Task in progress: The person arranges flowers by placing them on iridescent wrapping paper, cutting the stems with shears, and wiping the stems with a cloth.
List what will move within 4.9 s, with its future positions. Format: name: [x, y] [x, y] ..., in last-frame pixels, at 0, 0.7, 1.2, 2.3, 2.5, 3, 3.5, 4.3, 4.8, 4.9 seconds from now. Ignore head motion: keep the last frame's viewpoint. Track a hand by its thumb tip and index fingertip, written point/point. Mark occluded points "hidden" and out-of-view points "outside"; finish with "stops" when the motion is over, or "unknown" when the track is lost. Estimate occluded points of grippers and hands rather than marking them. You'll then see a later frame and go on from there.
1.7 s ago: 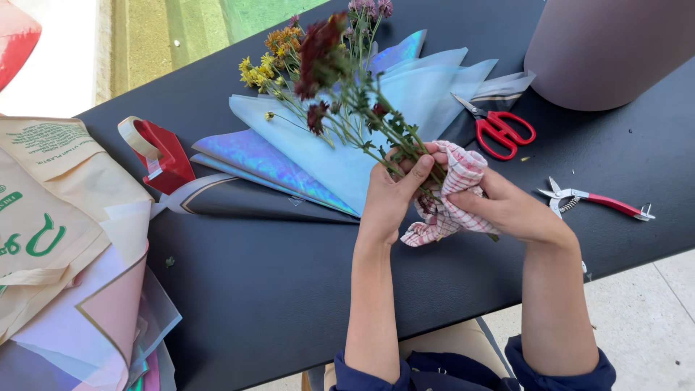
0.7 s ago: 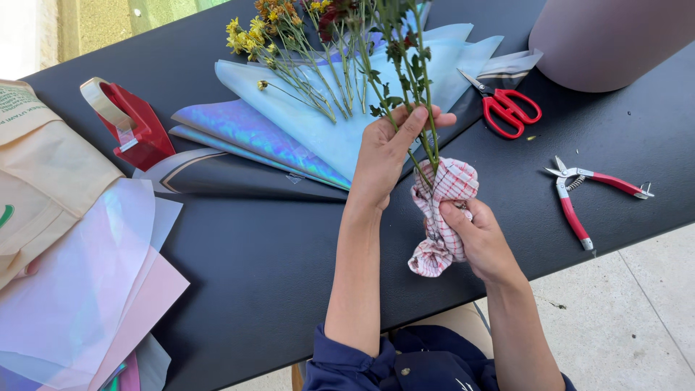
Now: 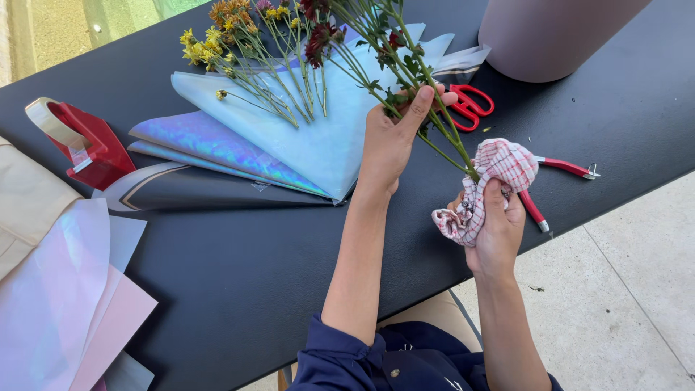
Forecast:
dark red chrysanthemum sprig: [396, 60] [420, 77] [427, 82] [414, 85] [411, 86] [426, 85] [465, 85] [527, 69] [502, 63] [496, 61]
red and white checked cloth: [486, 190] [483, 163] [507, 151] [443, 200] [493, 156] [443, 209] [431, 205] [461, 197] [425, 169] [419, 160]
left hand: [430, 86]/[445, 84] [468, 110]/[462, 119] [450, 123]/[466, 129] [443, 118]/[452, 123] [440, 124]/[447, 126] [457, 129]/[462, 134] [469, 138]/[471, 137] [441, 174]/[444, 194] [409, 127]/[416, 141] [409, 130]/[414, 144]
right hand: [498, 175]/[480, 186] [499, 154]/[499, 159] [511, 161]/[502, 136] [462, 180]/[465, 170] [606, 141]/[577, 109] [488, 163]/[478, 136] [446, 168]/[435, 153] [509, 119]/[491, 122] [483, 119]/[468, 112] [479, 117]/[463, 110]

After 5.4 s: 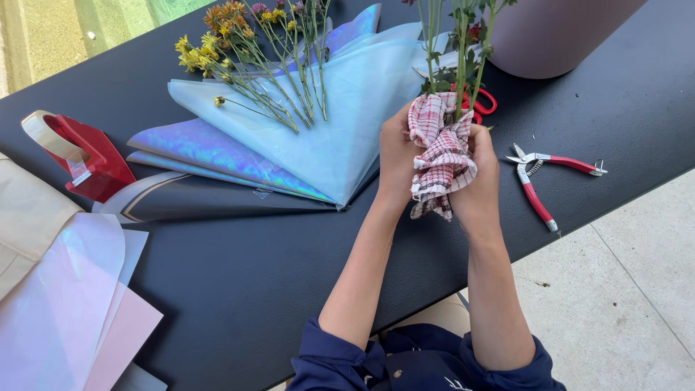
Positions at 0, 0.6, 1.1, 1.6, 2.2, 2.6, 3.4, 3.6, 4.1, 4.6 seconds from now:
dark red chrysanthemum sprig: [460, 54] [416, 41] [411, 40] [394, 44] [346, 50] [375, 44] [416, 53] [422, 54] [433, 56] [485, 68]
red and white checked cloth: [440, 155] [412, 165] [395, 176] [382, 178] [388, 172] [387, 179] [428, 189] [425, 182] [433, 184] [447, 200]
left hand: [442, 119]/[435, 126] [421, 140]/[427, 136] [412, 135]/[413, 147] [394, 136]/[392, 145] [373, 122]/[382, 129] [388, 129]/[393, 134] [418, 143]/[422, 152] [430, 139]/[438, 146] [447, 146]/[448, 158] [446, 152]/[438, 177]
right hand: [443, 146]/[452, 132] [430, 144]/[429, 147] [417, 178]/[416, 205] [410, 190]/[401, 206] [418, 192]/[415, 197] [391, 217]/[399, 185] [453, 173]/[445, 161] [434, 163]/[448, 167] [440, 179]/[439, 162] [471, 135]/[472, 134]

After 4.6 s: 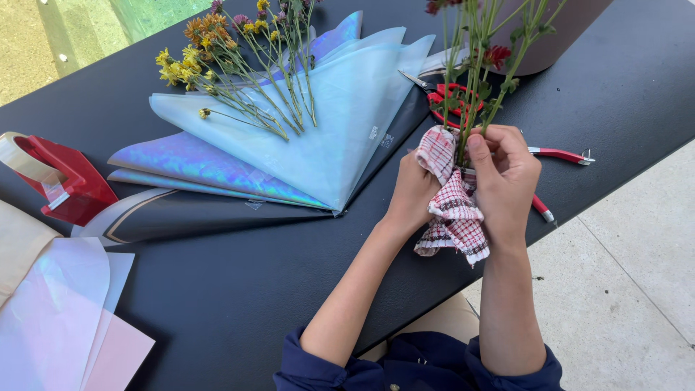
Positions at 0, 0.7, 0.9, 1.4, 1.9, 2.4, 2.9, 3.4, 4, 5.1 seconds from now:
dark red chrysanthemum sprig: [481, 65] [507, 64] [437, 56] [407, 61] [423, 57] [431, 55] [428, 55] [470, 45] [458, 31] [401, 15]
red and white checked cloth: [453, 198] [464, 198] [444, 179] [437, 171] [443, 174] [437, 182] [433, 183] [453, 193] [456, 221] [391, 203]
left hand: [448, 150]/[441, 176] [468, 165]/[474, 169] [439, 153]/[444, 166] [431, 146]/[437, 160] [436, 151]/[442, 164] [421, 145]/[429, 159] [419, 149]/[428, 163] [446, 159]/[449, 173] [447, 198]/[449, 201] [371, 133]/[383, 117]
right hand: [471, 132]/[470, 131] [495, 103]/[493, 94] [439, 169]/[459, 148] [440, 160]/[451, 148] [455, 156]/[461, 164] [437, 176]/[453, 182] [449, 185]/[454, 188] [455, 120]/[461, 107] [453, 106]/[454, 98] [395, 91]/[405, 76]

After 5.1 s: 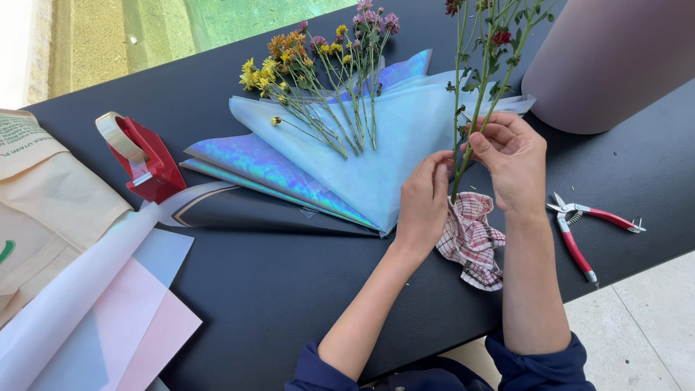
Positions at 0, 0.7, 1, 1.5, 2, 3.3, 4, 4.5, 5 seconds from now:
dark red chrysanthemum sprig: [489, 65] [367, 43] [329, 42] [358, 49] [354, 56] [346, 59] [348, 71] stops
left hand: [439, 166]/[452, 152] [360, 119]/[361, 112] [349, 106]/[349, 100] [337, 99]/[340, 92] [364, 131]/[360, 120] [364, 134]/[354, 109] [318, 122]/[315, 108] [165, 176]/[157, 160] [138, 191]/[117, 181]
right hand: [469, 131]/[479, 118] [358, 112]/[366, 80] [355, 112]/[358, 97] [365, 101]/[366, 93] [361, 96]/[362, 88] [363, 107]/[362, 103] [328, 108]/[326, 108] [177, 161]/[173, 160] [125, 169]/[132, 175]

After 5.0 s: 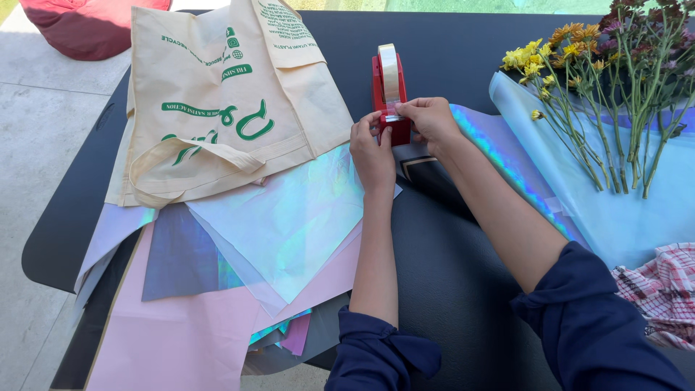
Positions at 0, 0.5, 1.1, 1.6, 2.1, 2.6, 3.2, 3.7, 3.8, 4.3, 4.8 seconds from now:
strip of clear tape: [393, 105] [397, 126] [397, 132] [401, 136] [578, 92] [657, 143] [640, 150] [641, 151] [639, 151] [642, 154] [644, 156]
left hand: [387, 128]/[378, 112] [381, 129]/[376, 116] [393, 132]/[372, 127] [395, 139]/[380, 131] [472, 116]/[474, 101] [648, 133]/[637, 127] [631, 135]/[622, 135] [637, 131]/[629, 133] [634, 133]/[625, 135] [630, 148]/[626, 153] [634, 149]/[624, 138]
right hand: [395, 105]/[393, 112] [398, 127]/[398, 132] [400, 129]/[400, 132] [406, 135]/[404, 137] [578, 91]/[574, 90] [674, 151]/outside [642, 156]/outside [644, 160]/outside [644, 160]/outside [647, 159]/outside [653, 160]/outside

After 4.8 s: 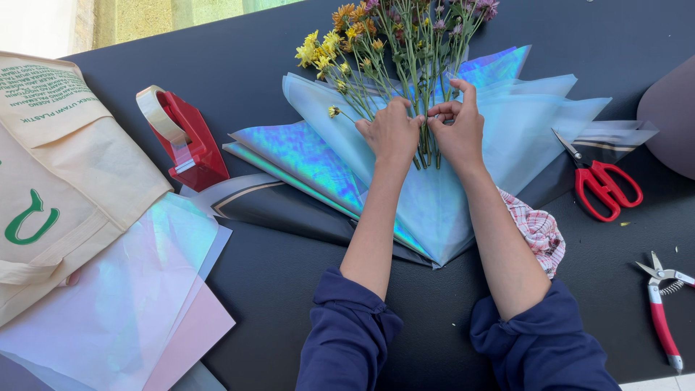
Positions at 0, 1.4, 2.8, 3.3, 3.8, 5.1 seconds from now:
strip of clear tape: [426, 118] [426, 101] [424, 103] [426, 101] hidden hidden
left hand: [416, 115]/[406, 106] [423, 116]/[421, 102] [423, 116]/[424, 106] [425, 97]/[422, 106] [419, 98]/[422, 109] [417, 101]/[417, 104]
right hand: [434, 120]/[452, 80] [434, 95]/[430, 102] [429, 101]/[432, 106] [431, 99]/[431, 101] [429, 96]/[429, 100] [427, 110]/[425, 104]

